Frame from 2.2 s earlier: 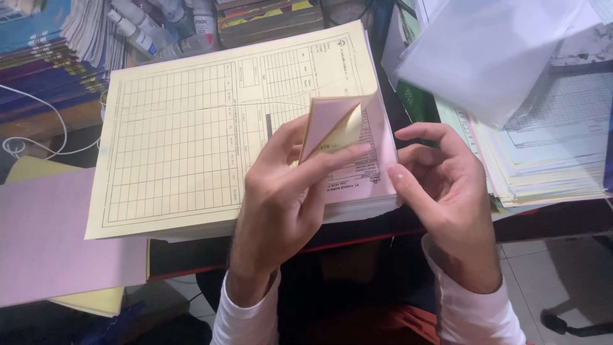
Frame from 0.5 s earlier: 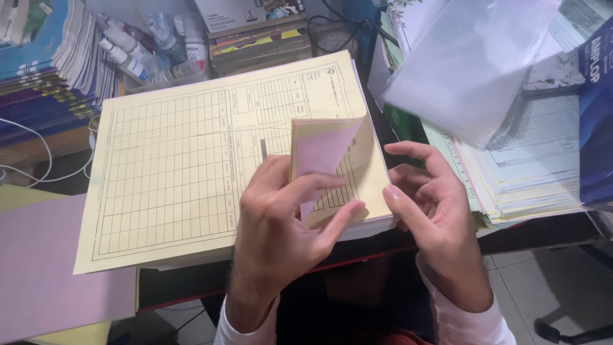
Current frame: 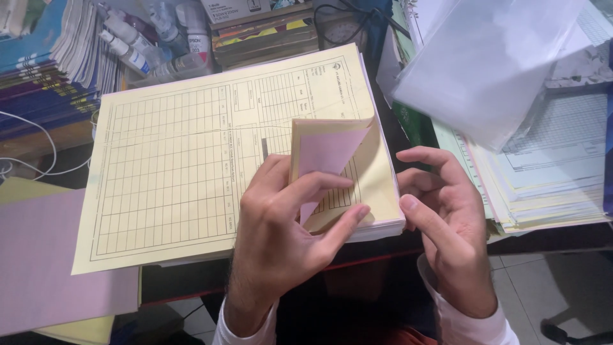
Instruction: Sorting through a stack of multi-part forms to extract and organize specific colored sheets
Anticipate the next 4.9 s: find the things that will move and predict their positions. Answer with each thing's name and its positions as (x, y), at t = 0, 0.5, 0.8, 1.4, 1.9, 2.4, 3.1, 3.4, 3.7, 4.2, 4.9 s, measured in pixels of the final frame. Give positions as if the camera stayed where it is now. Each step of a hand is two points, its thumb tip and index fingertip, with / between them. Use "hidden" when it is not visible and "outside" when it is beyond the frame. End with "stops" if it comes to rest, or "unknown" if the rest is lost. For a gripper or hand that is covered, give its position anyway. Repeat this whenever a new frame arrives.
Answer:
left hand: (364, 208)/(345, 188) (322, 176)/(294, 196) (307, 179)/(300, 155) (326, 174)/(306, 185) (309, 178)/(341, 175) (356, 195)/(335, 174) (315, 184)/(285, 174) (340, 211)/(343, 173) (337, 207)/(336, 155) (346, 192)/(339, 145) (343, 205)/(367, 199)
right hand: (403, 199)/(401, 157) (397, 198)/(396, 162) (380, 194)/(394, 161) (381, 200)/(392, 161) (374, 190)/(369, 194) (380, 179)/(397, 212) (374, 184)/(400, 211) (375, 184)/(402, 210) (384, 182)/(405, 211) (403, 186)/(378, 173) (386, 200)/(391, 159)

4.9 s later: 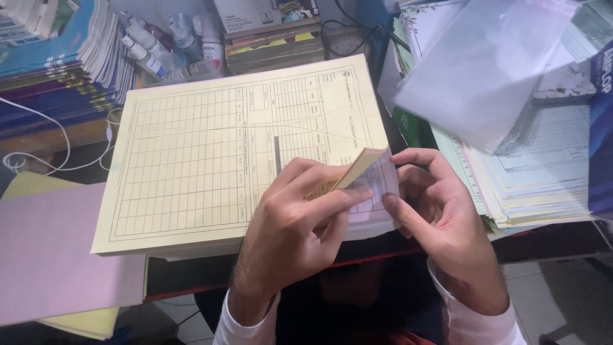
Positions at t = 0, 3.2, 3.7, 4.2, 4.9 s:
thick stack of yellow and pink forms: (244, 156) (248, 261) stops
pink sheet printed with four forms: (57, 251) (7, 293) outside outside outside
left hand: (347, 199)/(369, 194) (81, 303)/(63, 286) outside outside outside

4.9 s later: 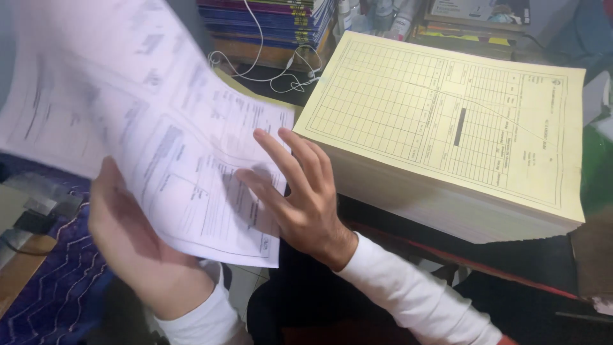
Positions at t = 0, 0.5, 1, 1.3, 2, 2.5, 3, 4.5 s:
pink sheet printed with four forms: (153, 139) (343, 120) (462, 102) (449, 111) (453, 94) (456, 90) (457, 95) (465, 104)
left hand: (110, 164)/(123, 143) (227, 157)/(148, 113) (341, 145)/(317, 88) (337, 154)/(299, 85) (343, 140)/(330, 115) (337, 134)/(333, 118) (335, 138)/(325, 107) (593, 85)/(571, 45)
right hand: (242, 175)/(249, 169) (435, 161)/(458, 132) (555, 153)/(578, 125) (545, 158)/(565, 125) (607, 196)/(607, 157) (542, 203)/(560, 186) (532, 208)/(582, 193) (540, 200)/(571, 172)

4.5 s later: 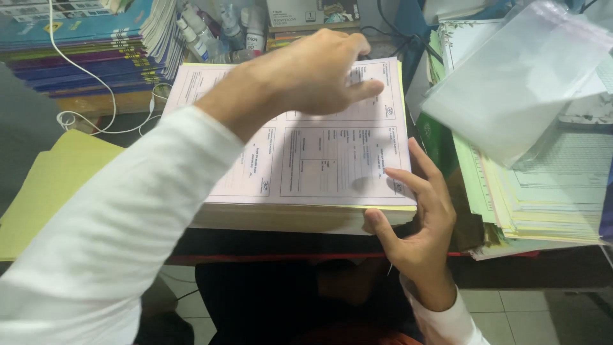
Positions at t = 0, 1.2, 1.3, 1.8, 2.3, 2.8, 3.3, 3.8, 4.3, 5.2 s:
thick stack of yellow and pink forms: (292, 213) (282, 169) (276, 169) (282, 160) (277, 158) (283, 155) (282, 152) (290, 152) stops
pink sheet printed with four forms: (287, 129) (262, 134) (258, 133) (261, 128) (257, 123) (268, 123) (264, 121) (268, 121) (271, 122) (278, 123)
left hand: (382, 87)/(364, 50) (122, 175)/(155, 147) (104, 180)/(123, 148) (113, 185)/(156, 167) (132, 206)/(133, 171) (262, 216)/(249, 185) (256, 208)/(247, 188) (258, 211)/(245, 182) (319, 206)/(304, 162) (337, 230)/(308, 179)
right hand: (370, 206)/(389, 171) (372, 202)/(383, 165) (369, 202)/(379, 169) (369, 203)/(381, 169) (364, 196)/(376, 176) (368, 194)/(374, 181) (359, 209)/(387, 189) (369, 191)/(366, 200) (370, 194)/(367, 199) (368, 206)/(370, 196)

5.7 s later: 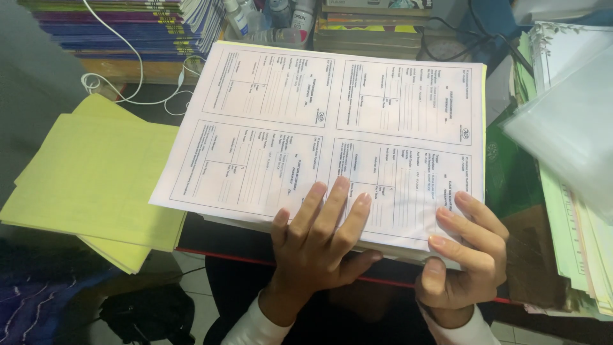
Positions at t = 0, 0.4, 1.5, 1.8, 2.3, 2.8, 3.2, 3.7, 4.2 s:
left hand: (383, 256)/(363, 203) (335, 237)/(312, 187) (364, 233)/(349, 177) (364, 231)/(349, 175) (354, 252)/(337, 201) (348, 250)/(338, 201) (347, 255)/(337, 205) (432, 269)/(351, 217) (441, 268)/(421, 167)
right hand: (437, 261)/(439, 241) (437, 262)/(438, 242) (435, 262)/(438, 246) (432, 252)/(434, 253) (444, 257)/(438, 249) (446, 262)/(444, 253) (450, 264)/(442, 245) (453, 256)/(455, 252) (456, 257)/(457, 253)

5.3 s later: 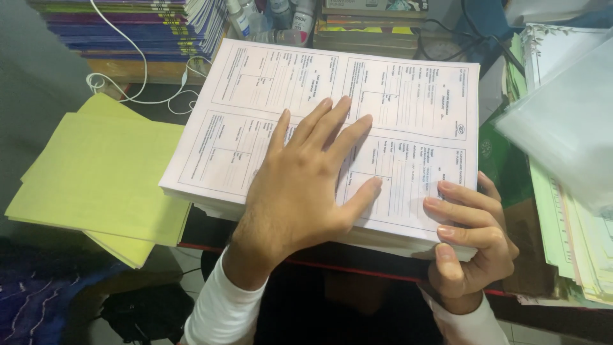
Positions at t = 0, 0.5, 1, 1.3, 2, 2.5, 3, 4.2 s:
thick stack of yellow and pink forms: (330, 168) (327, 164) (324, 158) (313, 161) (314, 153) (318, 151) (322, 149) (325, 152)
pink sheet printed with four forms: (335, 136) (329, 133) (330, 129) (320, 129) (319, 123) (323, 121) (327, 120) (331, 126)
left hand: (381, 184)/(371, 118) (402, 229)/(379, 118) (394, 252)/(378, 128) (388, 251)/(368, 131) (387, 235)/(367, 137) (386, 238)/(368, 140) (385, 243)/(369, 139) (392, 234)/(378, 151)
right hand: (445, 241)/(446, 236) (443, 240)/(444, 235) (436, 269)/(479, 197) (445, 251)/(498, 184) (500, 246)/(518, 152) (484, 225)/(541, 142) (482, 215)/(537, 156) (502, 253)/(496, 182)

